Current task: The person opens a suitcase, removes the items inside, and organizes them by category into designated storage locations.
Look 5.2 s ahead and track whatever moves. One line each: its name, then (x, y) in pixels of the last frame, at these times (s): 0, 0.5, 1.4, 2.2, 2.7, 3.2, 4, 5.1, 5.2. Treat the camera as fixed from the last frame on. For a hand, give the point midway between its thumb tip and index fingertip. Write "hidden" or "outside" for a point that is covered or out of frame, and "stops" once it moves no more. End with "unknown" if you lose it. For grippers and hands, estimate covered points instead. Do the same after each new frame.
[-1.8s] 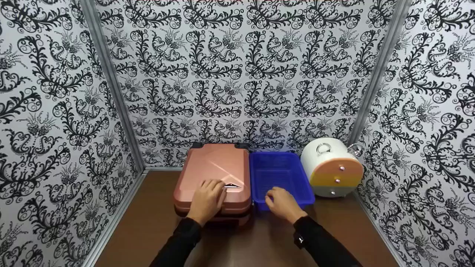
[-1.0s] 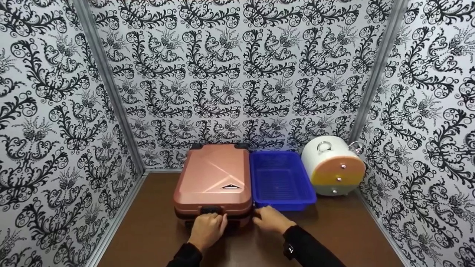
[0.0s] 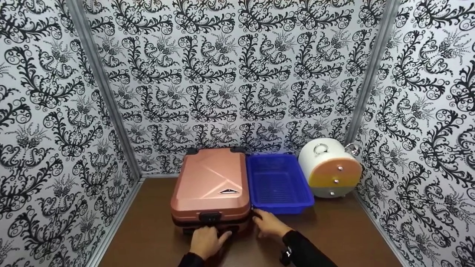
rose-gold hard-shell suitcase: (212, 188) (210, 194) (209, 198) stops
left hand: (224, 240) (228, 245) (229, 250) (228, 250) (228, 251) (229, 251) (231, 242) (167, 240) (167, 237)
right hand: (253, 217) (255, 220) (258, 222) (243, 242) (240, 236) (234, 205) stops

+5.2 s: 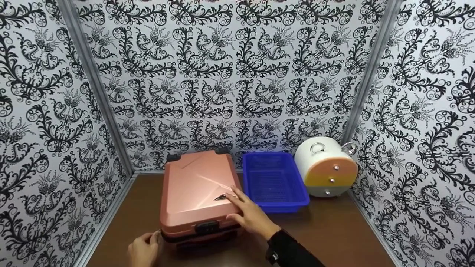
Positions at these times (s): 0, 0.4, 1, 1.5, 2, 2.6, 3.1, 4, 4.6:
rose-gold hard-shell suitcase: (200, 197) (200, 196) (197, 195) (196, 197) (193, 192) (193, 193) (192, 194) (188, 190) (189, 191)
left hand: (158, 236) (174, 206) (192, 215) (180, 207) (194, 209) (182, 194) (182, 193) (175, 197) (222, 230)
right hand: (228, 207) (228, 207) (231, 203) (215, 217) (223, 206) (201, 216) (209, 211) (222, 194) (220, 195)

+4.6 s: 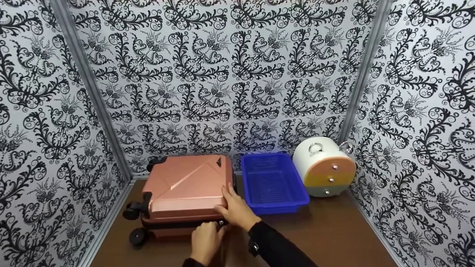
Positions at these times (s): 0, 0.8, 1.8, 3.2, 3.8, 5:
left hand: (223, 232) (194, 234) (140, 232) (174, 200) (173, 199) (171, 196)
right hand: (220, 198) (221, 197) (221, 198) (219, 210) (205, 209) (196, 211)

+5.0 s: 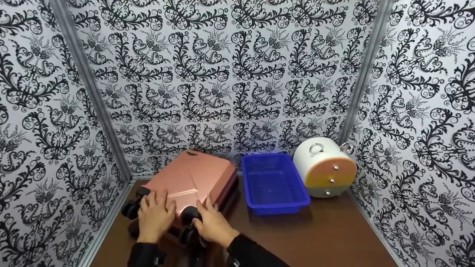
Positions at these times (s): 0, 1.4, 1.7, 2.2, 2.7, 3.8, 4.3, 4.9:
right hand: (197, 212) (215, 198) (228, 217) (227, 232) (229, 234) (201, 246) (188, 243) (207, 201)

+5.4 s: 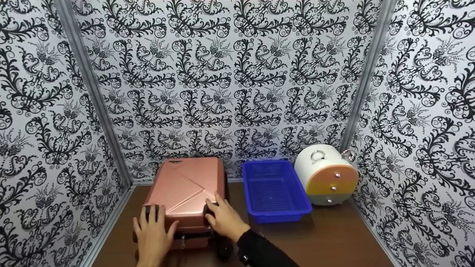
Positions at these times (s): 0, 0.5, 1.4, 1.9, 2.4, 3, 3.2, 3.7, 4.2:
left hand: (174, 215) (188, 247) (172, 247) (145, 249) (141, 255) (142, 238) (133, 238) (157, 211) (175, 216)
right hand: (207, 209) (208, 210) (207, 209) (208, 209) (209, 209) (210, 209) (210, 207) (222, 202) (225, 206)

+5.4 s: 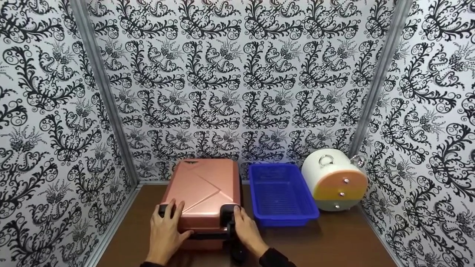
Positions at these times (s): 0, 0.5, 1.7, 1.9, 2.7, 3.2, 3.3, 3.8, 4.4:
rose-gold hard-shell suitcase: (203, 202) (201, 202) (202, 197) (197, 198) (176, 202) (174, 206) stops
left hand: (190, 219) (190, 219) (170, 203) (165, 199) (134, 211) (136, 236) (136, 238) (167, 221) (220, 236)
right hand: (239, 208) (237, 198) (248, 228) (249, 227) (250, 228) (250, 228) (250, 228) (249, 230) (272, 219)

